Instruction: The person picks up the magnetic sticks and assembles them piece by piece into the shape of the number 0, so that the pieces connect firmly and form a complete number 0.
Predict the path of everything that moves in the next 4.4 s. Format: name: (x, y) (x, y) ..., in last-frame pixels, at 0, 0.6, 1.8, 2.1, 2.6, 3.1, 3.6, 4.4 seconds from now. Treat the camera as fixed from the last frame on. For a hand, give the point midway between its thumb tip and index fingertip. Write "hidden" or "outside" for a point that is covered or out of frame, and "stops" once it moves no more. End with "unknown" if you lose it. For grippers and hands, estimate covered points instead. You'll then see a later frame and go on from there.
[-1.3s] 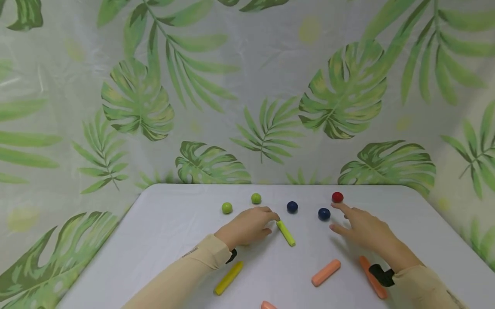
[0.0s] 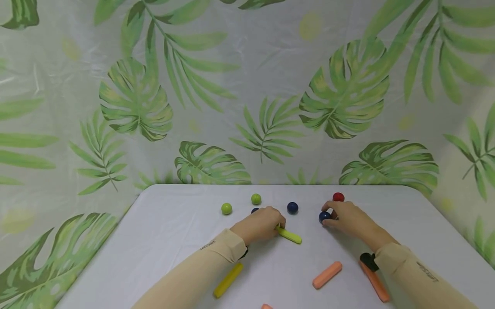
lime green magnetic stick: (288, 235) (289, 229) (295, 225) stops
dark blue ball: (325, 217) (326, 221) (319, 227) (316, 227) stops
left hand: (284, 230) (284, 227) (290, 225) stops
right hand: (325, 218) (327, 222) (321, 228) (317, 228) (317, 228) (317, 229) (314, 229) (307, 230)

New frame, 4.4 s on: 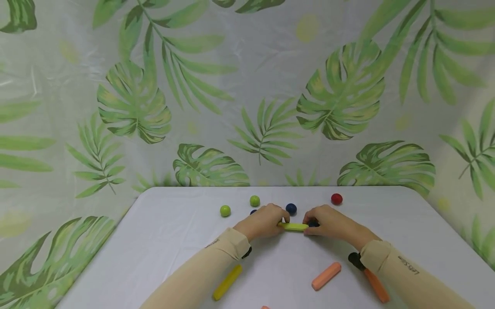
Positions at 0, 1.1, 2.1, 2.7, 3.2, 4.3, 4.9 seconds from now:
dark blue ball: (253, 212) (255, 216) (255, 216) (259, 219) (266, 224) stops
left hand: (289, 225) (263, 209) (262, 217) (265, 220) (272, 225) stops

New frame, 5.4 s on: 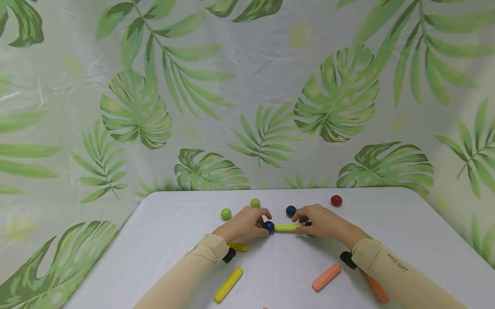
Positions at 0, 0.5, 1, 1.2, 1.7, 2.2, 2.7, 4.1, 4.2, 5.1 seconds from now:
yellow magnetic stick: (236, 247) (236, 247) (236, 247) (233, 246) (234, 246) (235, 245) (243, 240) (264, 246) (265, 246) (268, 244)
left hand: (273, 226) (255, 227) (238, 243) (236, 245) (235, 247) (236, 247) (243, 244) (268, 249) (269, 248) (272, 246)
right hand: (296, 227) (282, 225) (273, 226) stops

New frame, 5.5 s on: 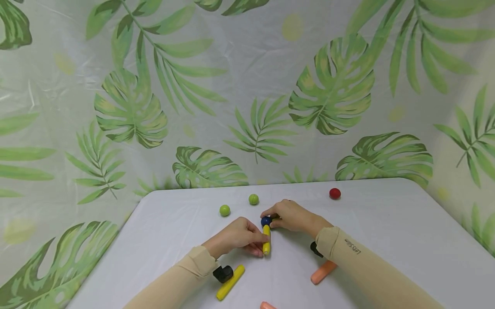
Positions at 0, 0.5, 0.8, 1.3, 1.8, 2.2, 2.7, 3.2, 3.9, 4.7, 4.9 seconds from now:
lime green ball: (225, 210) (225, 210) (225, 210) (225, 210) (225, 210) (225, 210) (225, 210) (225, 210) (227, 213) (244, 229) (247, 239)
left hand: (270, 241) (260, 234) (249, 221) (231, 207) (229, 206) (231, 206) (232, 209) (233, 209) (233, 211) (247, 229) (250, 238)

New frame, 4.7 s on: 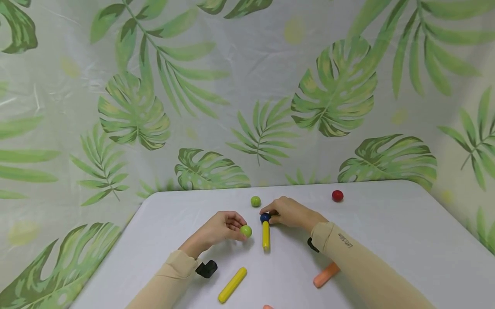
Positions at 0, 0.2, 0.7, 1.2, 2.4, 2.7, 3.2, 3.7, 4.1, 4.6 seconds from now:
lime green ball: (246, 231) (249, 241) (255, 254) (260, 258) (265, 257) stops
left hand: (249, 231) (252, 240) (258, 254) (263, 257) (266, 256) (266, 256) (264, 255) (272, 292) (278, 307) outside

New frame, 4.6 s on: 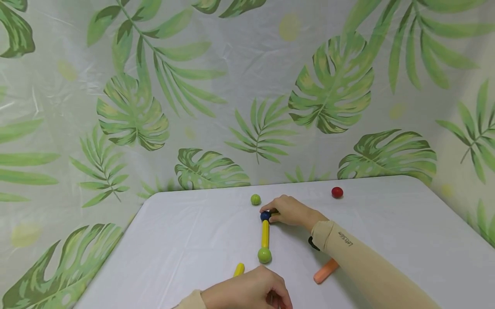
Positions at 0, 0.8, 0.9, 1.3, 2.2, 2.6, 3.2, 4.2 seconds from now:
yellow magnetic stick: (239, 270) (239, 270) (239, 270) (239, 270) (232, 292) (237, 291) (250, 290) (260, 283)
left hand: outside (268, 275) (259, 268) (248, 267) (244, 275) (246, 276) (258, 276) (266, 270)
right hand: (268, 216) (268, 215) (268, 216) (268, 216) (265, 244) (267, 253) stops

